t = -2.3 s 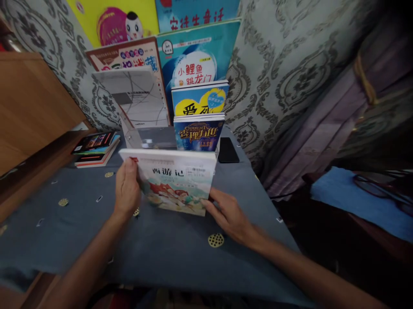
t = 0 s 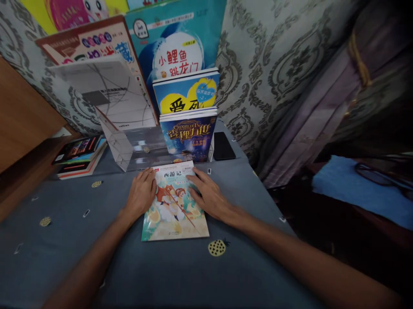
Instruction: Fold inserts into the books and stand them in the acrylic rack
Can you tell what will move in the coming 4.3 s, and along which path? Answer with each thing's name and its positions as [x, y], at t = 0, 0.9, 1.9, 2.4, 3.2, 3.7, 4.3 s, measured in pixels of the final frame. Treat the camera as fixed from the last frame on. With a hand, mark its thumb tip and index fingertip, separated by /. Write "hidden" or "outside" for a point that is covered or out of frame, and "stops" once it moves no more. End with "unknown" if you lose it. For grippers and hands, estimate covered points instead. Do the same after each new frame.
left hand: [154, 179]/[158, 172] [171, 177]/[174, 170] [186, 175]/[197, 167] [186, 177]/[197, 172] [188, 222]/[206, 218] [184, 242]/[209, 239] [153, 251]/[175, 239]
right hand: [190, 188]/[185, 178] [194, 188]/[187, 180] [201, 180]/[198, 161] [203, 179]/[200, 159] [202, 180]/[198, 163] [199, 182]/[193, 168] [196, 185]/[189, 179]

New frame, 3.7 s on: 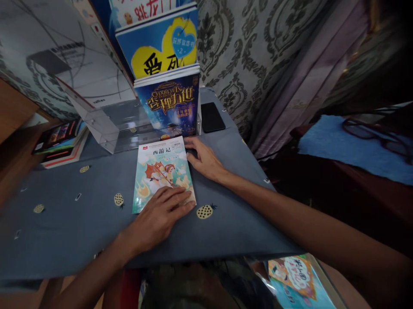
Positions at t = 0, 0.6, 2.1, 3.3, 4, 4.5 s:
teal and white illustrated book (西游记): [163, 173] [162, 173] [140, 182] [117, 188] stops
left hand: [174, 210]/[197, 204] [145, 221]/[164, 208] [117, 201]/[122, 196] [154, 182]/[149, 177] [152, 177]/[149, 174] [152, 178]/[150, 174]
right hand: [188, 155]/[180, 142] [185, 159]/[177, 154] [169, 186]/[159, 185] [162, 159]/[155, 160] [164, 158]/[155, 157] [164, 157]/[155, 156]

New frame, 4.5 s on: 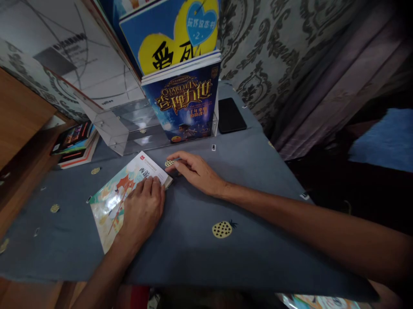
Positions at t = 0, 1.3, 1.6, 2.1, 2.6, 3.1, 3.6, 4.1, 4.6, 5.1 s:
teal and white illustrated book (西游记): [125, 195] [125, 195] [123, 196] [120, 192] [128, 197] [131, 189] [131, 188] [125, 191] stops
left hand: [161, 186]/[158, 179] [160, 186]/[158, 178] [161, 187]/[158, 180] [146, 188]/[146, 182] [120, 194]/[115, 188] [123, 186]/[115, 183] [129, 196]/[129, 185] [137, 229]/[141, 209] stops
right hand: [174, 163]/[164, 161] [173, 165]/[164, 162] [171, 170]/[161, 169] [171, 189]/[168, 191] [159, 182]/[155, 177] [156, 168]/[149, 163] [156, 167]/[148, 161] [152, 177]/[145, 176] [140, 201]/[132, 209] [139, 202]/[132, 209]

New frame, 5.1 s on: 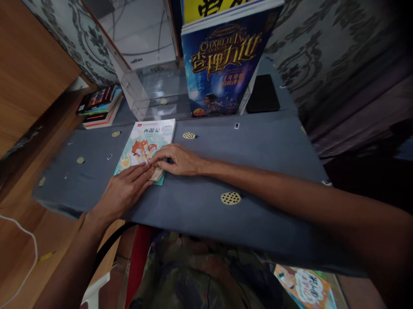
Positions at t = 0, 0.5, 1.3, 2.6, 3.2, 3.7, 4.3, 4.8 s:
teal and white illustrated book (西游记): [147, 150] [147, 152] [143, 152] [149, 152] [151, 155] [150, 154] [161, 161] [173, 162]
left hand: [152, 182]/[157, 169] [150, 180]/[156, 170] [151, 185]/[157, 172] [136, 142]/[137, 135] [135, 143]/[138, 136] [136, 142]/[138, 137] [146, 149]/[147, 144] [151, 142]/[155, 136]
right hand: [157, 163]/[150, 167] [160, 166]/[152, 172] [160, 186]/[154, 189] [166, 168]/[157, 167] [171, 139]/[165, 132] [170, 144]/[168, 132] [184, 147]/[180, 137] [177, 145]/[171, 136]

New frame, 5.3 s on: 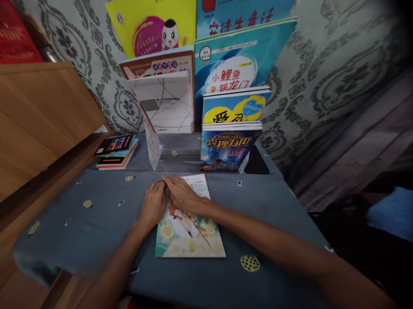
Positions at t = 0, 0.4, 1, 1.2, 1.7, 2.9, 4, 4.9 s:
left hand: [164, 190]/[170, 184] [163, 191]/[170, 181] [164, 190]/[170, 181] [165, 190]/[170, 182] [174, 187]/[179, 180] [200, 185]/[206, 177] stops
right hand: [170, 193]/[160, 180] [176, 189]/[166, 180] [198, 183]/[188, 178] [203, 182]/[193, 177] [205, 181]/[195, 177] [215, 193]/[199, 190] [221, 211]/[202, 206] [230, 277]/[214, 265]

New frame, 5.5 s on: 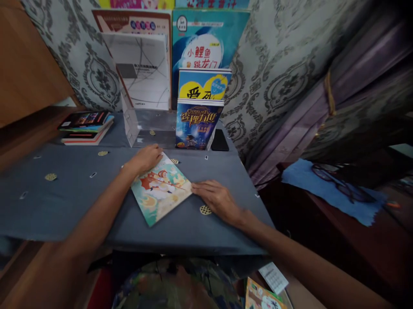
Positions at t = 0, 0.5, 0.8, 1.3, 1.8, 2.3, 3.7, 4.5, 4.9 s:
teal and white illustrated book (西游记): [158, 184] [163, 176] [164, 176] [164, 176] [163, 176] [164, 176] [166, 178] [162, 183] [163, 182]
left hand: [162, 155]/[161, 155] [146, 154]/[142, 158] [164, 158]/[169, 158] [181, 160]/[191, 157] [180, 161]/[189, 157] [182, 160]/[189, 157] [155, 196]/[152, 203] [139, 172]/[131, 166] [146, 174]/[143, 167]
right hand: [197, 193]/[187, 192] [193, 158]/[185, 159] [197, 160]/[185, 159] [198, 163]/[185, 159] [203, 176]/[187, 173] [209, 204]/[191, 197] [188, 167]/[183, 163] [182, 182]/[176, 175] [181, 177]/[181, 162]

